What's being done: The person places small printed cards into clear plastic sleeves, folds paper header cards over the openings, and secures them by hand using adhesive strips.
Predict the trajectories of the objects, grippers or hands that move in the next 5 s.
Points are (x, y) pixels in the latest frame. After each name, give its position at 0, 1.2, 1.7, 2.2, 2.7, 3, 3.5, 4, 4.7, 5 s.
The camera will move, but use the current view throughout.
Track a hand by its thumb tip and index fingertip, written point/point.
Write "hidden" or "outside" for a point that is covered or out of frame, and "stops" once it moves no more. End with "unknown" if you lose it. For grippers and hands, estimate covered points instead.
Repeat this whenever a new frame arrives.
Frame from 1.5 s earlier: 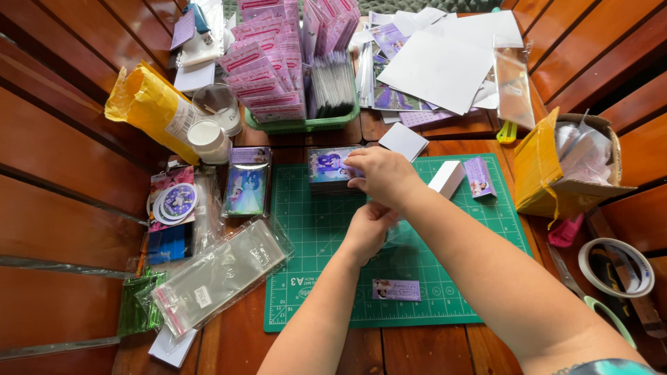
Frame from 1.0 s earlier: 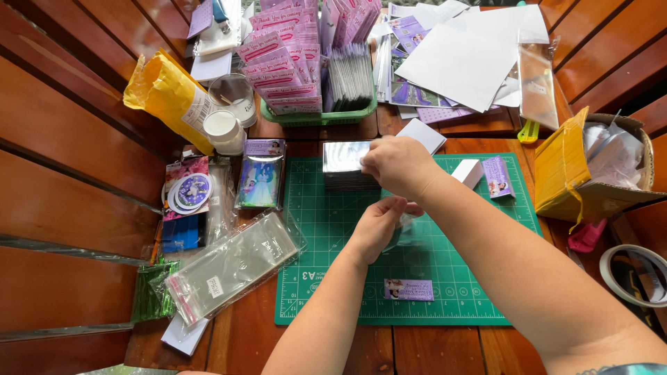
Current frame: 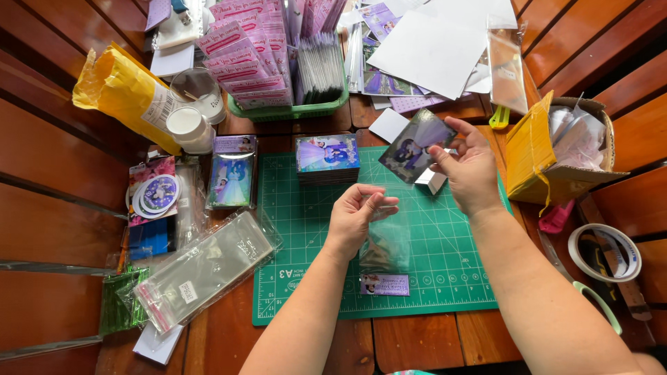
purple printed photo card with black back: (417, 145) (402, 162) (398, 156) (399, 158) (397, 159) (396, 169) (383, 209) stops
clear plastic sleeve with purple header: (385, 246) (384, 241) (386, 242) (386, 241) (386, 240) (386, 239) (383, 233) (388, 222) stops
left hand: (380, 193)/(382, 190) (378, 193)/(369, 182) (378, 192)/(374, 184) (378, 193)/(371, 184) (377, 191)/(369, 183) (380, 192)/(373, 181) (383, 192)/(376, 180) (392, 207)/(390, 200) (387, 203)/(388, 195) (388, 202)/(389, 195)
right hand: (431, 146)/(448, 120) (421, 158)/(430, 136) (418, 153)/(431, 131) (420, 155)/(431, 133) (416, 159)/(429, 137) (414, 162)/(420, 137) (390, 187)/(385, 171) (397, 182)/(399, 172) (389, 182)/(391, 175) (390, 186)/(392, 175)

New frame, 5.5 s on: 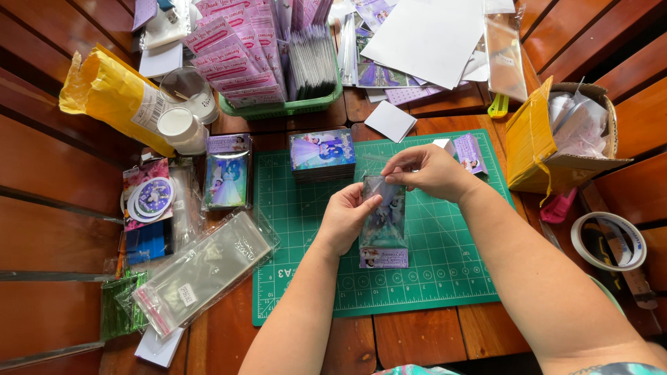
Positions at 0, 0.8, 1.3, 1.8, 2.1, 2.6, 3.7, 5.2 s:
left hand: (384, 196)/(385, 187) (379, 190)/(386, 188) (374, 188)/(384, 186) (376, 187)/(385, 185) (377, 187)/(385, 184) (377, 188)/(385, 181) (368, 182)/(372, 177) (348, 175)/(388, 181)
right hand: (383, 182)/(384, 173) (385, 189)/(384, 176) (382, 187)/(382, 178) (382, 186)/(381, 179) (382, 186)/(382, 180) (383, 187)/(382, 181) (391, 185)/(391, 179) (393, 187)/(395, 184)

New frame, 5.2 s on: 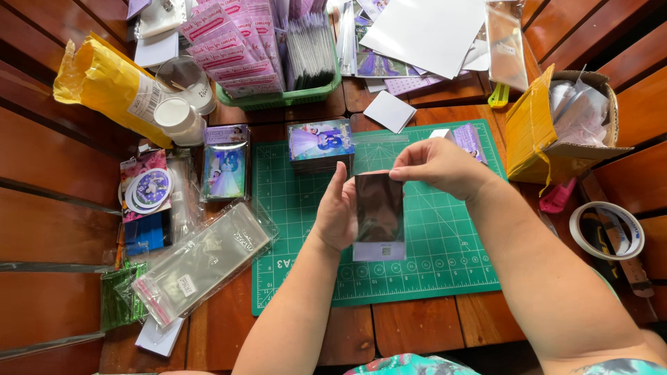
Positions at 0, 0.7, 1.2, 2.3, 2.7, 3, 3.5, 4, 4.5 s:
purple printed photo card with black back: (379, 207) (396, 189) (392, 191) (395, 190) (400, 190) (396, 190) (392, 200) (392, 207) (392, 207)
clear plastic sleeve with purple header: (379, 208) (396, 190) (392, 192) (396, 192) (400, 191) (396, 192) (392, 202) (393, 209) (393, 209)
thin translucent adhesive liner strip: hidden (378, 128) (353, 151) (361, 155) (361, 132) (361, 131) (381, 135) (392, 150) (389, 152)
left hand: (346, 166)/(386, 172) (386, 189)/(387, 177) (365, 171)/(366, 164) (370, 172)/(369, 160) (361, 167)/(371, 153) (362, 167)/(371, 152) (372, 170)/(382, 159) (376, 174)/(388, 167) (373, 173)/(386, 167)
right hand: (391, 177)/(393, 174) (405, 208)/(403, 214) (409, 220)/(412, 215) (415, 227)/(423, 212) (405, 231)/(415, 217) (400, 232)/(410, 216) (420, 188)/(413, 181) (404, 176)/(405, 167) (400, 173)/(402, 166)

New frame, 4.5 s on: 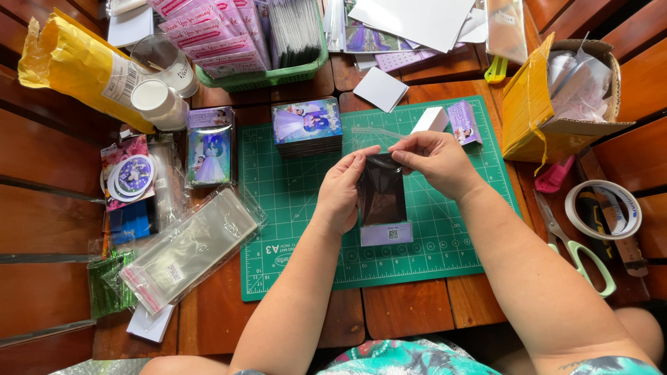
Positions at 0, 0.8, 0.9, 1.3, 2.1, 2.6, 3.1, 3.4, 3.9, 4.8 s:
purple printed photo card with black back: (381, 190) (382, 190) (382, 190) (381, 190) (377, 191) (379, 199) (380, 202) (380, 201) (378, 204) (373, 197)
clear plastic sleeve with purple header: (382, 192) (383, 191) (383, 191) (382, 191) (379, 191) (378, 200) (380, 204) (380, 203) (378, 207) (374, 197)
thin translucent adhesive liner strip: (378, 132) (379, 133) (379, 132) (380, 132) (375, 128) (376, 140) (379, 143) (373, 148) (374, 141) hidden
left hand: (362, 155)/(376, 148) (363, 153)/(377, 147) (363, 153)/(378, 147) (363, 153)/(378, 148) (359, 157)/(373, 148) (368, 167)/(374, 147) (370, 170)/(374, 148) (369, 169)/(373, 150) (370, 171)/(372, 149) (356, 161)/(360, 144)
right hand: (390, 154)/(392, 147) (390, 153)/(392, 147) (390, 153)/(392, 147) (391, 152)/(392, 147) (398, 132)/(406, 108) (375, 144)/(369, 137) (378, 147)/(373, 142) (375, 146)/(372, 143) (381, 137)/(372, 131) (583, 86)/(570, 88)

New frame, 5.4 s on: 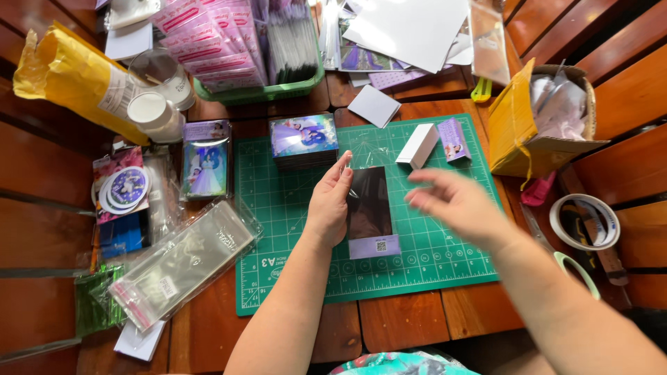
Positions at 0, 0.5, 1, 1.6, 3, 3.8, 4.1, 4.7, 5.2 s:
purple printed photo card with black back: (368, 202) (375, 197) (379, 195) (382, 197) (375, 194) (379, 206) (388, 190) (400, 176) (403, 161)
clear plastic sleeve with purple header: (369, 203) (375, 200) (379, 197) (382, 199) (375, 196) (380, 208) (388, 192) (400, 177) (403, 162)
left hand: (350, 171)/(349, 152) (352, 170)/(356, 156) (351, 170)/(357, 162) (353, 170)/(360, 164) (350, 169)/(354, 160) (366, 179)/(369, 168) (385, 209)/(375, 168) (387, 216)/(382, 167) (376, 191)/(368, 163)
right hand: (421, 198)/(415, 171) (382, 235)/(382, 221) (392, 231)/(394, 209) (393, 231)/(397, 205) (386, 230)/(386, 200) (393, 181)/(392, 167) (406, 168)/(407, 156) (422, 157)/(425, 143) (432, 150)/(437, 138)

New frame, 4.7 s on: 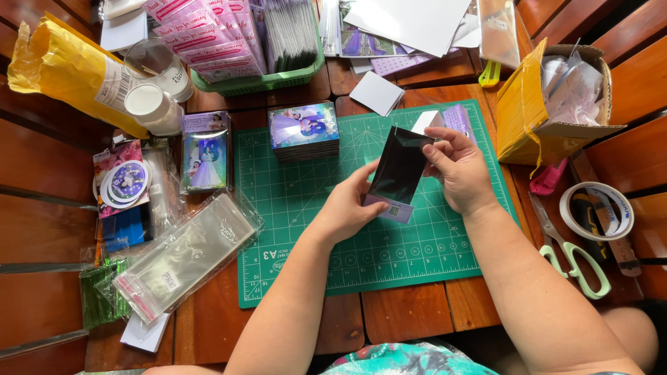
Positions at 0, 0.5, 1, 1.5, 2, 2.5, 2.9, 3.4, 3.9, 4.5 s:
purple printed photo card with black back: (401, 166) (405, 150) (406, 152) (405, 153) (399, 164) (383, 204) (387, 204) stops
clear plastic sleeve with purple header: (401, 167) (405, 151) (406, 153) (405, 154) (399, 167) (384, 205) (388, 206) (390, 215) stops
left hand: (388, 207)/(383, 157) (377, 181)/(368, 153) (379, 182)/(368, 151) (378, 180)/(370, 157) (384, 192)/(377, 161) (366, 172)/(369, 163) (363, 174)/(369, 162) (359, 181)/(366, 174) (365, 179)/(364, 181) (379, 184)/(375, 175)
right hand: (425, 145)/(428, 130) (435, 138)/(440, 125) (435, 141)/(441, 127) (433, 140)/(439, 125) (422, 145)/(425, 130) (400, 169)/(395, 163) (404, 167)/(402, 154) (409, 169)/(406, 164) (404, 176)/(400, 173) (403, 185)/(406, 177)

